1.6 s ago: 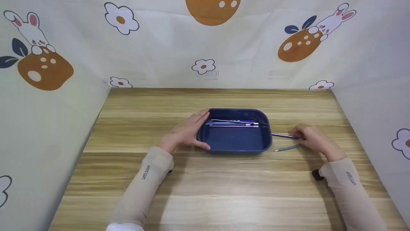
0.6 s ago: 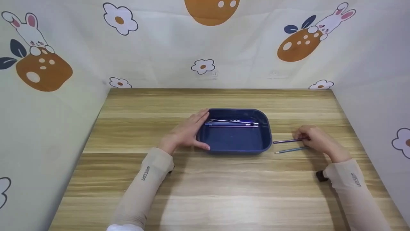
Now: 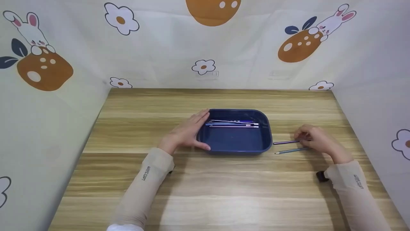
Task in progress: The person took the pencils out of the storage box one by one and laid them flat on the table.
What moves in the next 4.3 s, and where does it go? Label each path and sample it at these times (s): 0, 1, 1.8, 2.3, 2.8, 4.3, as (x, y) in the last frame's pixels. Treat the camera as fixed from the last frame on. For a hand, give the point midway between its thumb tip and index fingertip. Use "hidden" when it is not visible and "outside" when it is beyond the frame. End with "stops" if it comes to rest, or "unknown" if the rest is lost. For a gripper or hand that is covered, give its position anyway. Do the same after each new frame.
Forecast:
right hand: (295, 141) (289, 138) (276, 134) (265, 134) (259, 131) (234, 128)

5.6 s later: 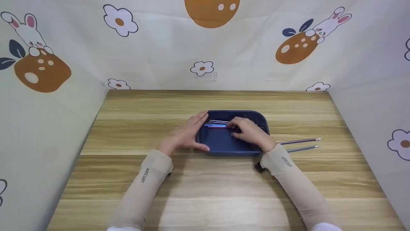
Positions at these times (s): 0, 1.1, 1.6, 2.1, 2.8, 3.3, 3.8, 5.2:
red pencil: (232, 128) (232, 138) (232, 138) (234, 136) (245, 127) (261, 124) (280, 129) (288, 134)
right hand: (227, 132) (227, 140) (227, 140) (230, 138) (241, 130) (257, 127) (276, 131) (286, 137)

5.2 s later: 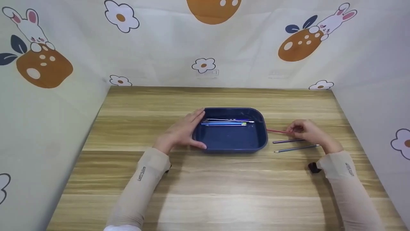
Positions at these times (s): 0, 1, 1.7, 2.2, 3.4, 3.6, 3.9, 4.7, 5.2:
right hand: (288, 135) (285, 133) (284, 129) (281, 127) (261, 123) (259, 123) (255, 123) (249, 124) (244, 125)

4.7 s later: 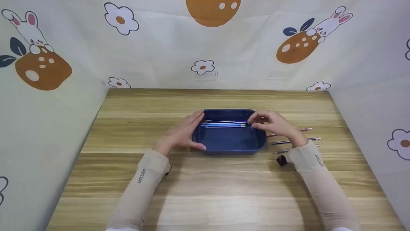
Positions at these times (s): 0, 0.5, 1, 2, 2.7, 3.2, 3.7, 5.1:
blue and pink striped pencil: (227, 122) (227, 122) (227, 122) (227, 122) (227, 122) (227, 122) (229, 129) (228, 132)
right hand: (248, 126) (243, 127) (238, 127) (230, 128) (226, 130) (226, 130) (228, 132) (228, 134)

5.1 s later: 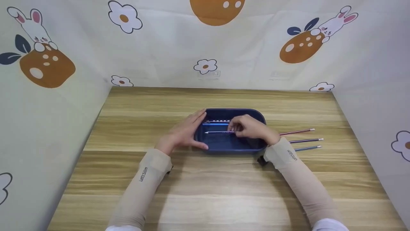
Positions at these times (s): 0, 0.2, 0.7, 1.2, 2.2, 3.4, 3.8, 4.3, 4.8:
blue and pink striped pencil: (230, 132) (231, 131) (235, 129) (245, 128) (279, 138) (296, 158) (297, 156) stops
right hand: (230, 134) (231, 133) (236, 132) (246, 131) (280, 142) (297, 161) (297, 159) (298, 156) (297, 154)

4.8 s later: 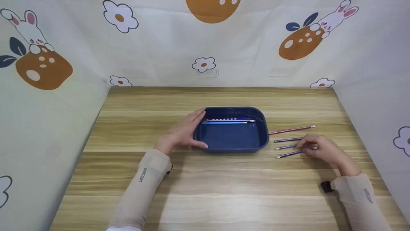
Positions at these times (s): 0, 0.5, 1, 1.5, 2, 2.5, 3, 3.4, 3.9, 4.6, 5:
right hand: (297, 151) (296, 150) (293, 148) (286, 142) (275, 137) (262, 133) (253, 129) (245, 128) (236, 126) (231, 125) (229, 124)

